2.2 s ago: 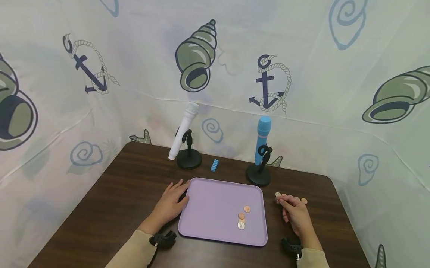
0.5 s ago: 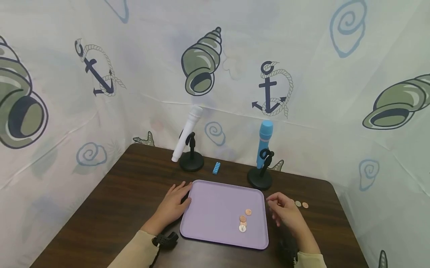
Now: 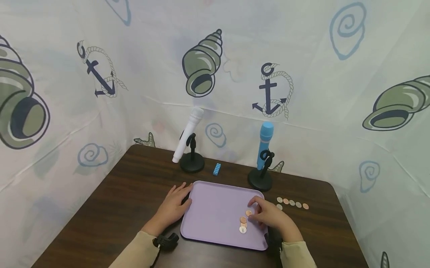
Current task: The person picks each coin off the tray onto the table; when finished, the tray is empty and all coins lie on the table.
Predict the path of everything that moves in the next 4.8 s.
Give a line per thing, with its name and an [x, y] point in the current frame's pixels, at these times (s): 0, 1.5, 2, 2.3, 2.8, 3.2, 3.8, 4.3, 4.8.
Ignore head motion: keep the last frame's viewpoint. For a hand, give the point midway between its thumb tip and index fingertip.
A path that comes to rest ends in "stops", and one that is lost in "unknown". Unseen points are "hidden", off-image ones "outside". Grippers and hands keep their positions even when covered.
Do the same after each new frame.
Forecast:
copper coin: [249, 213] [251, 213] [255, 212] [262, 211] [286, 205] [288, 208] [286, 210] stops
right hand: [244, 213] [244, 213] [248, 211] [256, 209] [279, 204] [282, 205] [280, 207] stops

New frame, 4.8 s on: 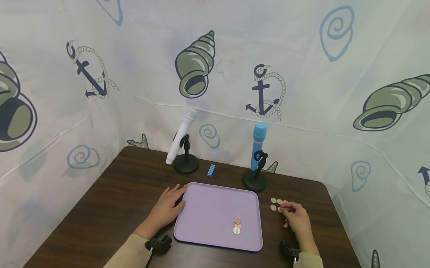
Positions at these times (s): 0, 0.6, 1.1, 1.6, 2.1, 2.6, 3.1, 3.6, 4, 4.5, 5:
copper coin: [237, 220] [237, 220] [237, 220] [237, 220] [238, 223] [240, 221] [242, 217] [245, 213] [254, 213] [287, 206] [293, 210]
right hand: [274, 208] [278, 203] [267, 201] [231, 217] [231, 224] [233, 221] [236, 216] [240, 212] [250, 213] [282, 206] [287, 207]

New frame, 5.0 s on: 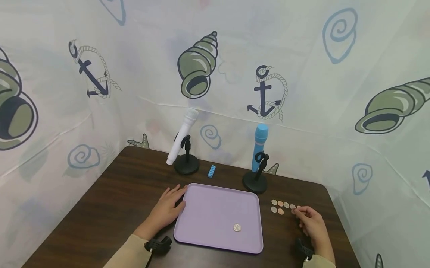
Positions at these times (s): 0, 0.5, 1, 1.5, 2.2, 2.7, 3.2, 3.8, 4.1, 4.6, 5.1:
silver coin: [237, 228] [237, 228] [237, 228] [237, 228] [237, 228] [237, 228] [237, 228] [237, 227] [237, 222] [239, 216] [256, 208]
right hand: [288, 209] [284, 212] [283, 213] [285, 211] [286, 198] [243, 208] [233, 219] [231, 225] [234, 222] [235, 217] [252, 209]

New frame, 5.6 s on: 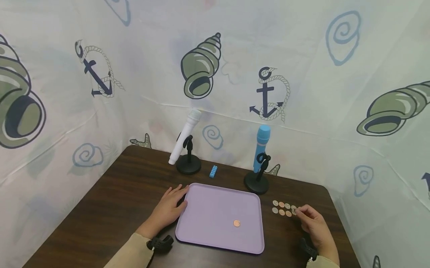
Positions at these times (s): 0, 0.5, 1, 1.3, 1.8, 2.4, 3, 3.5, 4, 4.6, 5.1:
copper coin: [236, 223] [236, 223] [236, 223] [236, 223] [236, 223] [236, 223] [236, 223] [236, 225] [242, 225] [309, 210] hidden
right hand: [289, 211] [293, 216] [291, 217] [291, 216] [295, 210] [268, 200] [233, 223] [229, 225] [239, 223] [300, 208] unknown

